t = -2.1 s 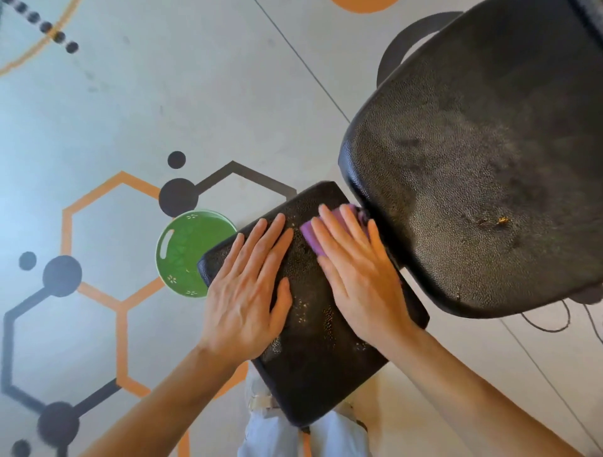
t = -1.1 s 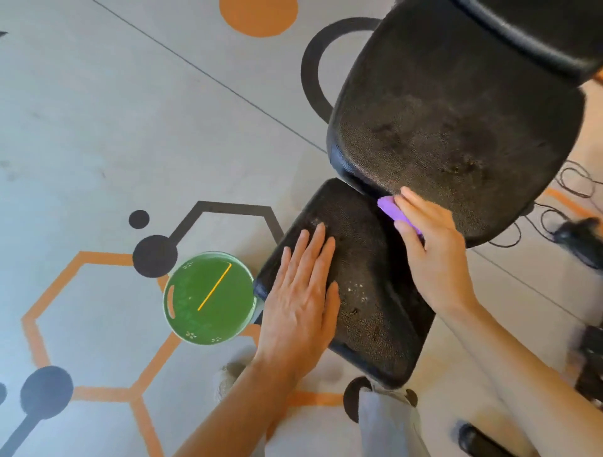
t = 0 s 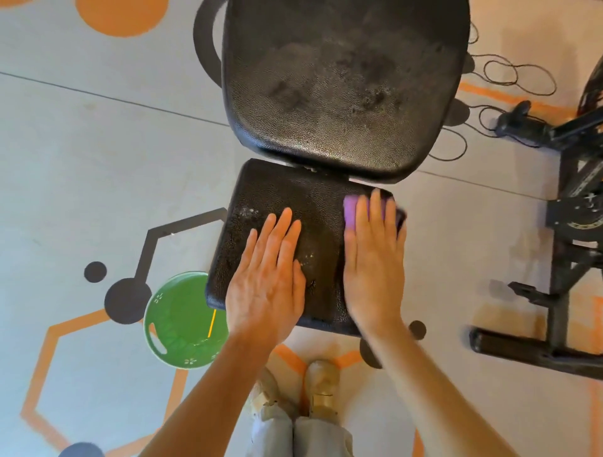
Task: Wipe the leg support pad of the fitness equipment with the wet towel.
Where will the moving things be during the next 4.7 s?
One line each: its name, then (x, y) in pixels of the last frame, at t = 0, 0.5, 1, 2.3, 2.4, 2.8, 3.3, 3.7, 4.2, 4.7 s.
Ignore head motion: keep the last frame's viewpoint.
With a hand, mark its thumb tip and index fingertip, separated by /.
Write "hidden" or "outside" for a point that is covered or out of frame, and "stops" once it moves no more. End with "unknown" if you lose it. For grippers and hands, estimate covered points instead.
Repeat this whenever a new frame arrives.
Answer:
purple towel with black trim: (369, 215) (357, 276) (352, 213) (263, 274) (259, 223) (243, 210) (224, 244) (245, 295) (277, 233) (302, 247)
left hand: (293, 259)/(291, 221) (289, 261)/(292, 223) (255, 265)/(252, 224) (217, 275)/(211, 233) (215, 280)/(213, 238) (216, 277)/(215, 238) (202, 280)/(202, 244) (200, 281)/(204, 245) (200, 282)/(206, 243) (275, 270)/(276, 226)
right hand: (358, 232)/(367, 202) (345, 300)/(347, 262) (337, 220)/(347, 189) (254, 296)/(252, 253) (247, 234)/(255, 196) (234, 220)/(235, 185) (219, 264)/(215, 224) (237, 321)/(233, 277) (265, 243)/(271, 210) (295, 279)/(295, 242)

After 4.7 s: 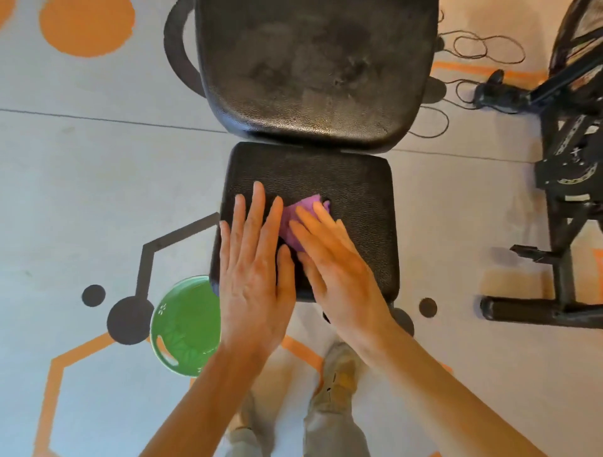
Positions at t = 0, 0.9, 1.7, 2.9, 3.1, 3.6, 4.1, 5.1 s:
purple towel with black trim: (303, 221) (418, 216) (386, 163) (353, 165) (286, 162) (216, 162) (211, 233) (211, 259)
left hand: (280, 245)/(274, 200) (386, 231)/(388, 197) (382, 234)/(386, 198) (287, 238)/(275, 198) (245, 242)/(224, 204) (206, 258)/(200, 233) (201, 269)/(191, 246) (212, 286)/(179, 259)
right hand: (301, 253)/(296, 217) (405, 230)/(424, 202) (392, 172)/(389, 154) (362, 180)/(358, 148) (299, 175)/(287, 143) (225, 170)/(208, 147) (216, 244)/(214, 249) (206, 269)/(214, 274)

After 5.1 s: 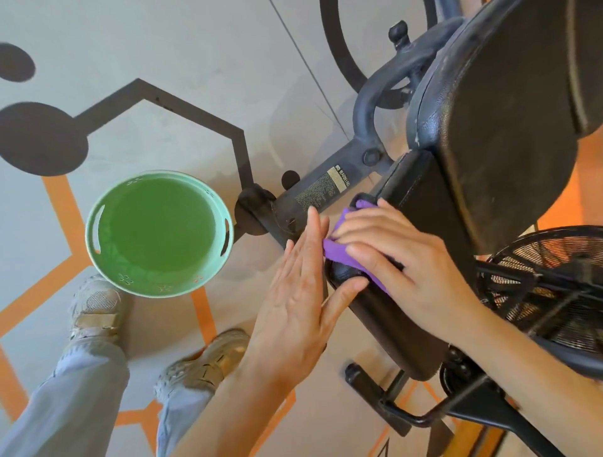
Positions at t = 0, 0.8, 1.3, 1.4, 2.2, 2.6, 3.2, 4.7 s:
purple towel with black trim: (357, 242) (390, 276) (461, 384) (455, 383) (417, 377) (416, 350) (381, 309) (423, 313)
left hand: (365, 280)/(318, 206) (371, 320)/(355, 213) (395, 310)/(425, 272) (389, 311)/(419, 277) (371, 295)/(418, 270) (364, 297)/(416, 267) (345, 284)/(391, 244) (396, 280)/(415, 236)
right hand: (349, 249)/(335, 251) (380, 288)/(377, 261) (449, 386)/(470, 366) unknown

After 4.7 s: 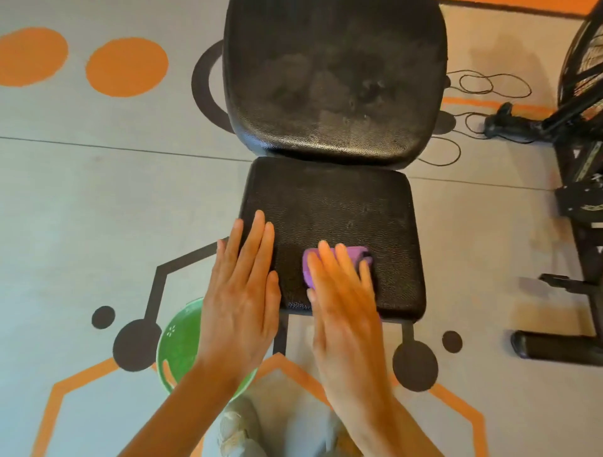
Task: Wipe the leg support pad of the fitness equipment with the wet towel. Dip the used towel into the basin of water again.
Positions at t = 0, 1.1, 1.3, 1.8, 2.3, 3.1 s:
purple towel with black trim: (336, 267) (398, 350) (353, 372) (199, 414) (226, 400) (248, 361)
left hand: (270, 268)/(269, 224) (270, 368)/(245, 300) (241, 386)/(212, 305) (206, 392)/(231, 380) (201, 414)/(228, 398) (225, 334)/(223, 316)
right hand: (321, 290)/(317, 251) (388, 383)/(359, 324) (315, 416)/(312, 344) (220, 380)/(216, 343) (267, 388)/(252, 390) (271, 390)/(267, 378)

